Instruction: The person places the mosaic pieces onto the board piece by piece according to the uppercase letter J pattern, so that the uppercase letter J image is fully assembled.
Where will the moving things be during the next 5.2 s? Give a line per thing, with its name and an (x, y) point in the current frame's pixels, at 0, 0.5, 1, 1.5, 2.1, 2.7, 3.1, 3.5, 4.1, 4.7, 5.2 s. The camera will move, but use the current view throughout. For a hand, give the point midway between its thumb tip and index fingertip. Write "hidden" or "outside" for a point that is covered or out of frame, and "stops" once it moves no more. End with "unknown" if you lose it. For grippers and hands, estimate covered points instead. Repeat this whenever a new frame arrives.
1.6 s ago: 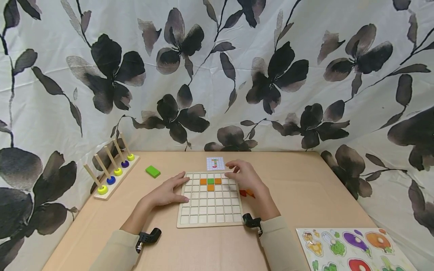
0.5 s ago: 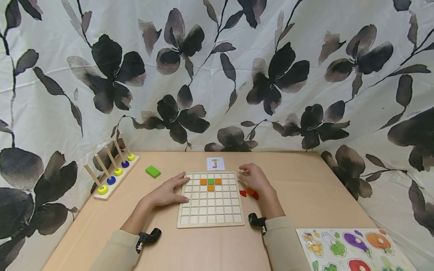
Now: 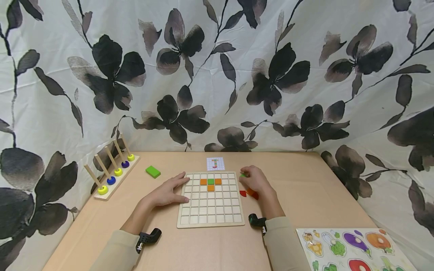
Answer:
green square tile: (243, 175) (244, 176) (243, 178) (243, 176) (238, 172) (229, 175) (222, 181) (217, 187) (214, 192) (213, 194) (211, 195)
right hand: (239, 174) (239, 177) (240, 178) (240, 176) (237, 172) (228, 176) (221, 183) (216, 189) (213, 194) (212, 196) (210, 198)

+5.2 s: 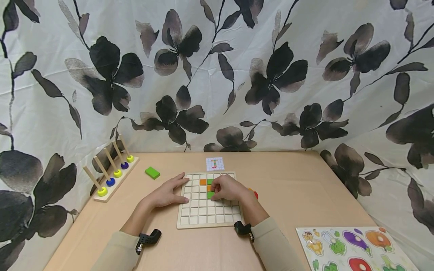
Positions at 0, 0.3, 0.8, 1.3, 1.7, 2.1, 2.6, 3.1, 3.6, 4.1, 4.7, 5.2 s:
right hand: (210, 198) (209, 198) (216, 185) (226, 178) (237, 179) (244, 184) (246, 190) (248, 192) (248, 193) (248, 193) (246, 191) (244, 186)

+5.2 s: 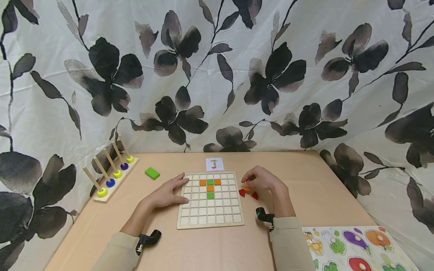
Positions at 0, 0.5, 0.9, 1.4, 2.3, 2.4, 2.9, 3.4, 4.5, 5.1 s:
orange square tile: (246, 187) (241, 184) (233, 181) (225, 185) (212, 195) (212, 197) (212, 201) stops
right hand: (244, 186) (238, 181) (232, 181) (223, 185) (212, 197) (212, 199) (211, 203) (210, 205) (210, 202) (218, 182)

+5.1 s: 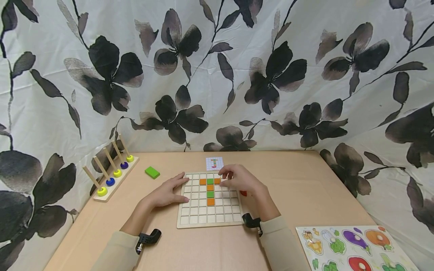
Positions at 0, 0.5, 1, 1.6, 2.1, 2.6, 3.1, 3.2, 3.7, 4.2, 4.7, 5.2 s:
red quarter-circle tile: (243, 193) (243, 193) (243, 193) (243, 193) (243, 193) (243, 192) (243, 192) (243, 192) (242, 189) (242, 184) (237, 181) (232, 182)
right hand: (218, 181) (226, 177) (232, 176) (239, 183) (243, 190) (242, 194) (241, 194) (241, 194) (241, 192) (242, 185) (236, 182) (230, 183)

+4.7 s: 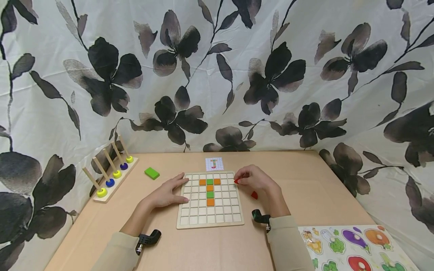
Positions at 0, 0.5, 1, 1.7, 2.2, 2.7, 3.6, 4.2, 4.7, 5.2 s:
red quarter-circle tile: (237, 181) (231, 182) (222, 188) (213, 201) (211, 207) stops
right hand: (236, 182) (230, 183) (221, 188) (211, 201) (209, 207) (209, 211) (208, 213) (211, 190) (224, 179) (234, 175)

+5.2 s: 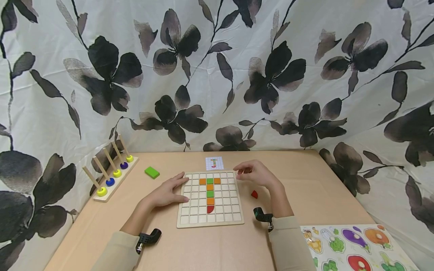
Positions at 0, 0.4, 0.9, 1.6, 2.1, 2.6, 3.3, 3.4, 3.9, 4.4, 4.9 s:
red quarter-circle tile: (254, 194) (254, 194) (254, 194) (252, 195) (250, 195) (251, 197) (238, 184) (236, 183) (229, 182) (219, 184) (208, 190)
right hand: (234, 175) (241, 178) (250, 191) (250, 197) (249, 198) (248, 200) (239, 186) (236, 185) (227, 184) (216, 186) (205, 191)

